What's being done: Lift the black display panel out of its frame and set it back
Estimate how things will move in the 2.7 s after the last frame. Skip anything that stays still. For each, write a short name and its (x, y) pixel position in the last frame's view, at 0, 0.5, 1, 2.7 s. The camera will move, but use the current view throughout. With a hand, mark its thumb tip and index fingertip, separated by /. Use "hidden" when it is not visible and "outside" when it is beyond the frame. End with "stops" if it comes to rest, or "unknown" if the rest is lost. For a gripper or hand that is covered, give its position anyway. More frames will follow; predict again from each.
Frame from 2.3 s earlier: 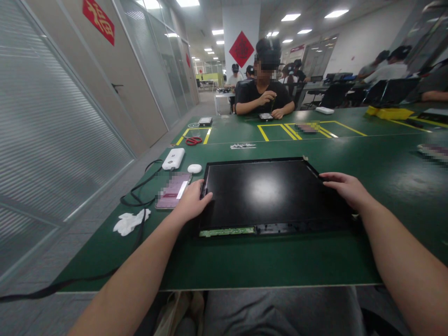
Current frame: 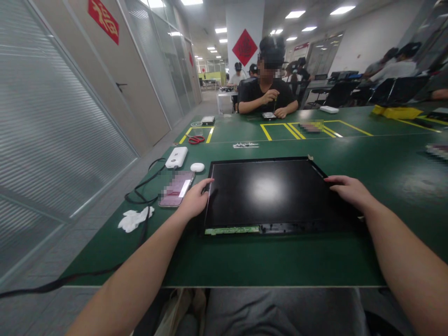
black display panel: (270, 189) (273, 187) (270, 185) (272, 180)
left hand: (207, 193)/(213, 180) (211, 188)/(209, 173) (207, 183)/(204, 171) (221, 191)/(212, 177)
right hand: (332, 188)/(323, 182) (330, 186)/(326, 182) (327, 186)/(323, 181) (324, 179)/(325, 177)

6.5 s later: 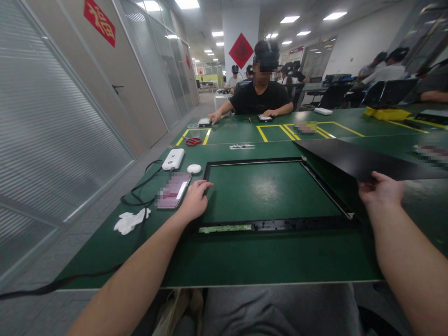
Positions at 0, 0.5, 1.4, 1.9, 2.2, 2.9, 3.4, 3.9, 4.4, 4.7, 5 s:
black display panel: hidden (326, 153) (252, 176) (257, 180) (251, 177) (260, 181) (260, 181) stops
left hand: (204, 197)/(213, 186) (203, 178)/(202, 173) (191, 176)/(195, 166) (197, 181)/(197, 172) (188, 177)/(190, 167) (204, 184)/(205, 176) (204, 184)/(203, 175) (207, 186)/(204, 179) (209, 186)/(205, 180) (210, 187)/(205, 180) (210, 187)/(205, 173)

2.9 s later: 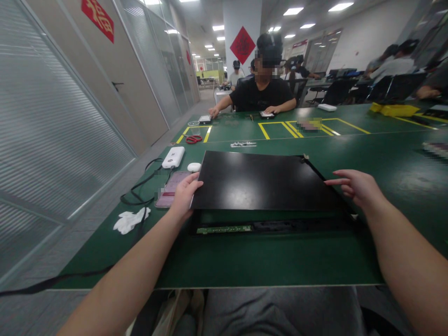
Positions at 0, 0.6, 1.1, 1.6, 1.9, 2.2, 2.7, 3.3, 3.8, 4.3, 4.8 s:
right hand: (334, 174)/(335, 173) (335, 174)/(335, 174) (332, 176)/(331, 178) (329, 179)/(328, 180) stops

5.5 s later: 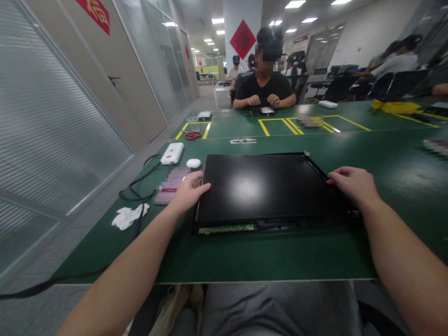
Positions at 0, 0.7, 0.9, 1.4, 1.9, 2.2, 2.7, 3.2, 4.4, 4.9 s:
left hand: (211, 185)/(210, 174) (212, 190)/(210, 185) (211, 190)/(209, 185) (211, 191)/(212, 181) (212, 191)/(212, 179) (211, 191)/(203, 172) (207, 189)/(206, 173) (203, 189)/(208, 173) (207, 180)/(202, 168) (210, 175)/(211, 171)

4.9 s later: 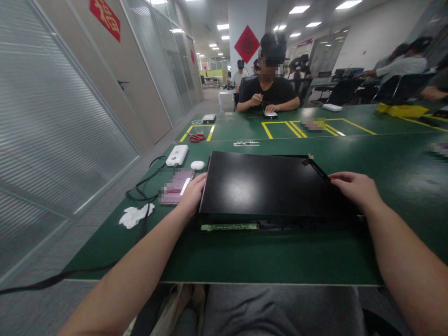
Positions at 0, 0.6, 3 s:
left hand: (214, 177)/(214, 173) (220, 186)/(217, 177) (217, 190)/(220, 187)

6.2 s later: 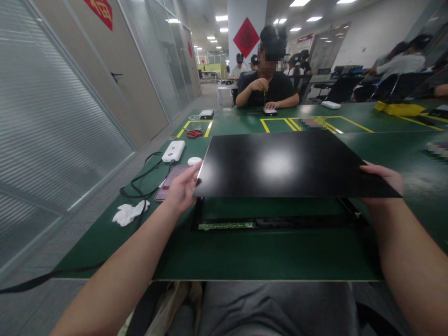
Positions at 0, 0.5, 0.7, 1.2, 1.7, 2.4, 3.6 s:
black display panel: (283, 164) (256, 169) (258, 171) (259, 174) (258, 176) (259, 178) (262, 179)
left hand: (198, 169)/(206, 163) (191, 169)/(195, 153) (194, 172)/(196, 157) (198, 180)/(194, 165) (197, 180)/(193, 167) (200, 181)/(196, 170) (208, 182)/(201, 172)
right hand: (356, 167)/(348, 157) (337, 174)/(327, 166) (337, 173)/(331, 166) (337, 172)/(331, 167) (334, 172)/(330, 168) (332, 173)/(330, 171) (334, 175)/(330, 173)

